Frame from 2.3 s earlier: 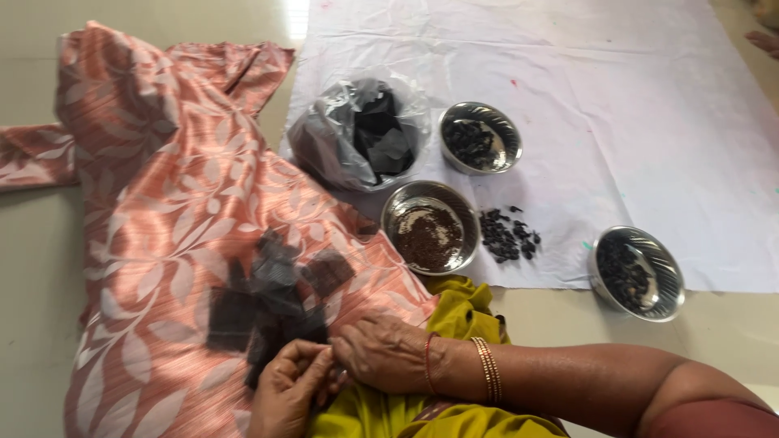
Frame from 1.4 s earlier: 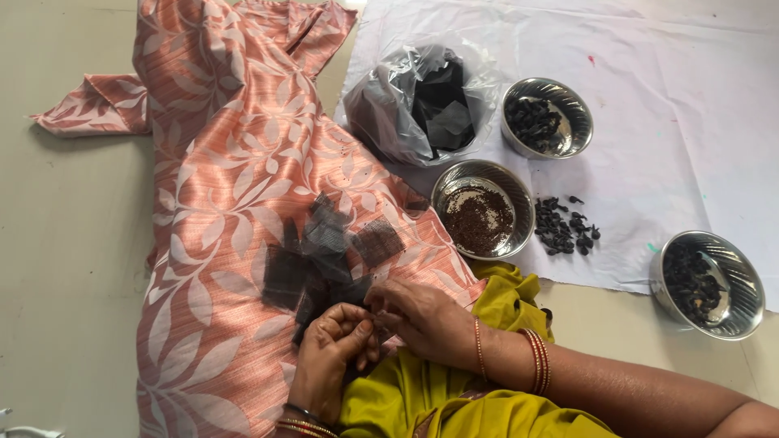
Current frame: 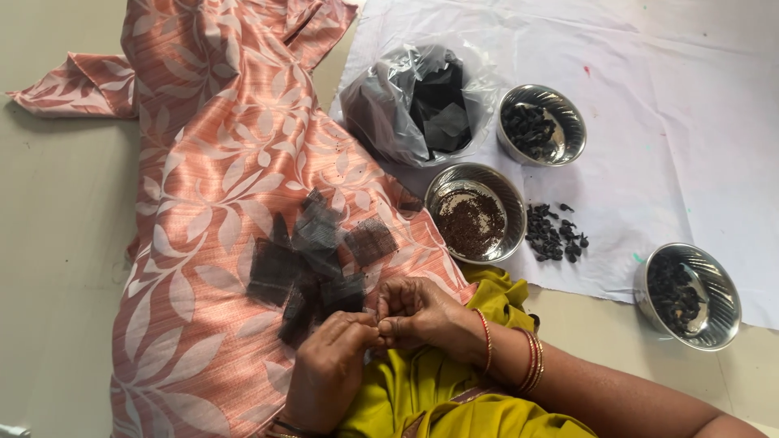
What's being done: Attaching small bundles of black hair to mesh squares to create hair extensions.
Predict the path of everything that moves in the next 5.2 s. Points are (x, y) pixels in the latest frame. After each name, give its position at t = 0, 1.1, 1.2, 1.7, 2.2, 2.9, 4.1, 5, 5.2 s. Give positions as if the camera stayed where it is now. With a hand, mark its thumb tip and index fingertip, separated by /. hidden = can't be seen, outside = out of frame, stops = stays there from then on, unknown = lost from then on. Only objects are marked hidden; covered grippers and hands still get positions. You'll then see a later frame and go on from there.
small twisted black mesh bundle: (376, 327) (492, 210) (526, 212) (551, 214) hidden hidden hidden hidden hidden
left hand: (365, 336)/(368, 332) (348, 328)/(336, 304) (348, 329)/(334, 304) (353, 327)/(335, 306) (357, 326)/(339, 305) (357, 324)/(340, 304) (354, 323)/(337, 304) (257, 340)/(277, 306) (254, 349)/(273, 311)
right hand: (378, 327)/(383, 321) (498, 212)/(499, 210) (528, 206)/(532, 206) (551, 214)/(556, 210) (533, 197)/(528, 195) (529, 182)/(531, 183) (523, 180)/(529, 181) (431, 256)/(428, 238) (368, 266)/(365, 232)

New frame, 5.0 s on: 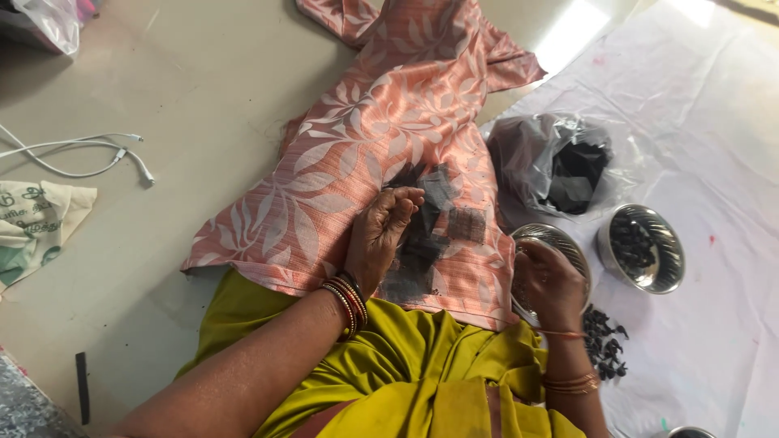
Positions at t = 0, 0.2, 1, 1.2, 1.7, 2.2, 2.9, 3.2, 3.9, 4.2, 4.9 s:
black mesh square: hidden hidden (448, 274) (438, 278) (453, 260) (430, 263) (434, 256) (446, 249) (450, 255) stops
left hand: (410, 202)/(422, 198) (407, 204)/(418, 199) (444, 278)/(445, 264) (438, 276)/(443, 266) (441, 251)/(444, 242) (431, 253)/(438, 239) (428, 254)/(448, 224) (441, 248)/(462, 232) (446, 254)/(471, 237) stops
right hand: (519, 255)/(525, 242) (475, 228)/(490, 204) (448, 272)/(456, 242) (445, 278)/(455, 246) (482, 254)/(473, 247) (524, 277)/(541, 263) (535, 266)/(538, 261) (526, 233)/(522, 225) (468, 242)/(460, 231) (466, 244)/(459, 233) (474, 244)/(464, 232)

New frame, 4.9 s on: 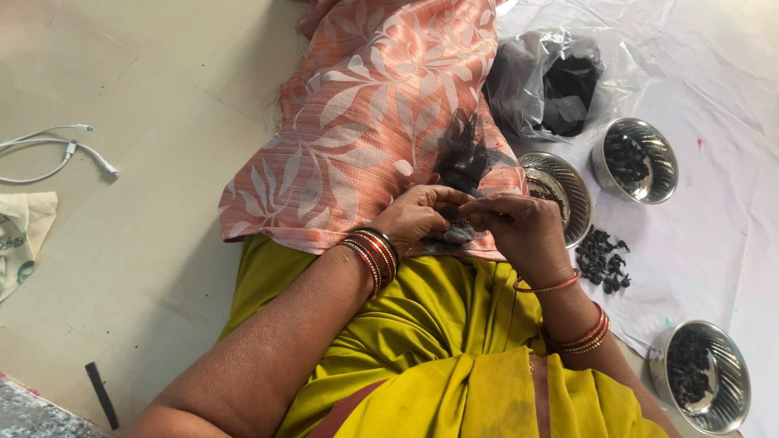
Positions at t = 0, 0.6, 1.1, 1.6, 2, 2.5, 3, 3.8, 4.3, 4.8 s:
right hand: (484, 215)/(472, 205) (555, 201)/(554, 192) (561, 198)/(559, 189) (508, 208)/(493, 197) (485, 213)/(475, 202) (515, 201)/(506, 190) (571, 204)/(576, 182) (492, 235)/(487, 213) (488, 242)/(479, 228) (487, 247)/(485, 239)

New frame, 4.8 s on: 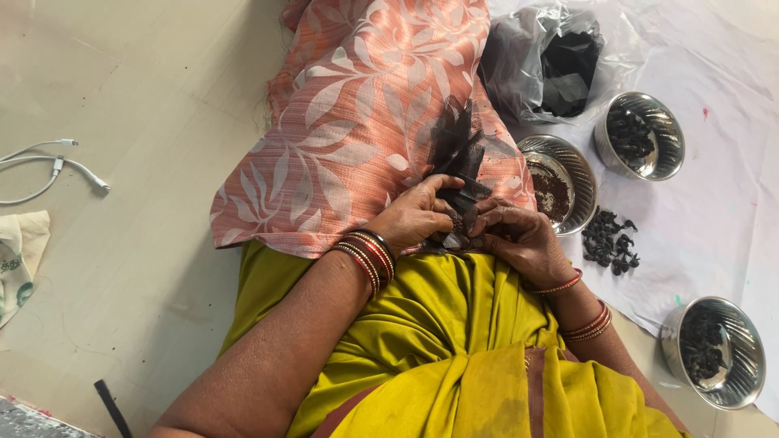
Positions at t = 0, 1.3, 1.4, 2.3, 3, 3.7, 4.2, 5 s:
left hand: (453, 227)/(466, 185) (451, 228)/(466, 180) (453, 229)/(465, 176) (457, 230)/(463, 181) (460, 232)/(465, 195) (461, 233)/(469, 190) (467, 245)/(479, 197) (465, 244)/(475, 200)
right hand: (478, 243)/(475, 235) (480, 240)/(480, 232) (480, 238)/(482, 232) (477, 238)/(489, 202) (474, 241)/(487, 215) (472, 240)/(489, 193) (477, 235)/(499, 195) (476, 245)/(490, 201)

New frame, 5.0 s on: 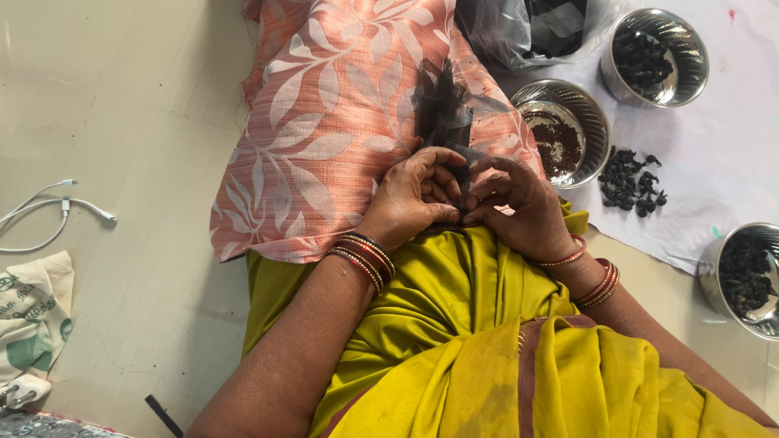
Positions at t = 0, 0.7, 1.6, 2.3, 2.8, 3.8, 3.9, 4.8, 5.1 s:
black mesh square: (464, 209) (459, 218) (459, 216) (450, 218) (452, 225) (455, 232) (455, 230) (469, 238) (468, 237)
left hand: (458, 215)/(463, 165) (460, 224)/(463, 165) (459, 225)/(469, 186) (454, 218)/(449, 178) (451, 225)/(455, 164) (455, 222)/(454, 188) (455, 223)/(451, 192) (466, 229)/(472, 220) (465, 231)/(471, 224)
right hand: (471, 214)/(480, 165) (475, 224)/(470, 148) (464, 213)/(477, 168) (460, 217)/(453, 160) (463, 230)/(451, 184) (462, 250)/(442, 195) (469, 251)/(444, 201) (491, 222)/(505, 240) (489, 218)/(500, 238)

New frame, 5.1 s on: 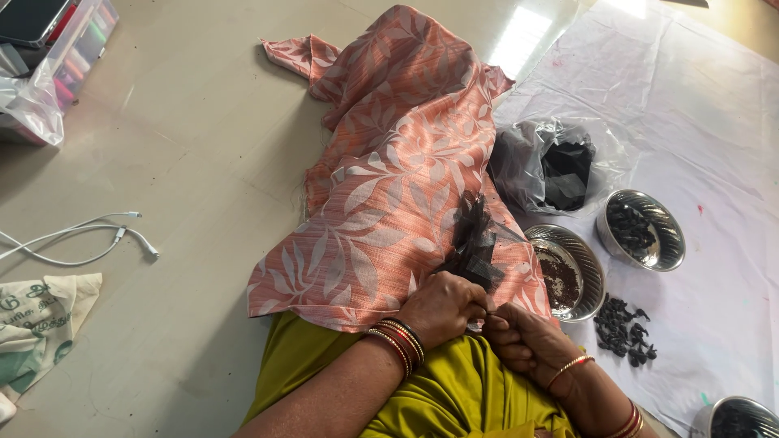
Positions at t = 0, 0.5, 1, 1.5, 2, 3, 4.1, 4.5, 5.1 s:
black mesh square: (482, 320) (479, 312) (494, 320) (485, 310) (480, 311) (490, 310) (479, 301) (479, 294) (490, 294)
left hand: (483, 311)/(489, 306) (479, 307)/(474, 315) (479, 319)/(491, 315) (482, 309)/(481, 310) (481, 313)/(477, 319) (489, 327)/(488, 306) (475, 299)/(487, 255) (487, 293)/(471, 249) (484, 294)/(472, 249)
right hand: (499, 309)/(509, 327) (492, 329)/(485, 285) (505, 311)/(510, 332) (491, 315)/(488, 294) (494, 330)/(488, 301) (501, 313)/(485, 318) (491, 305)/(479, 307) (497, 299)/(480, 289) (497, 283)/(527, 263)

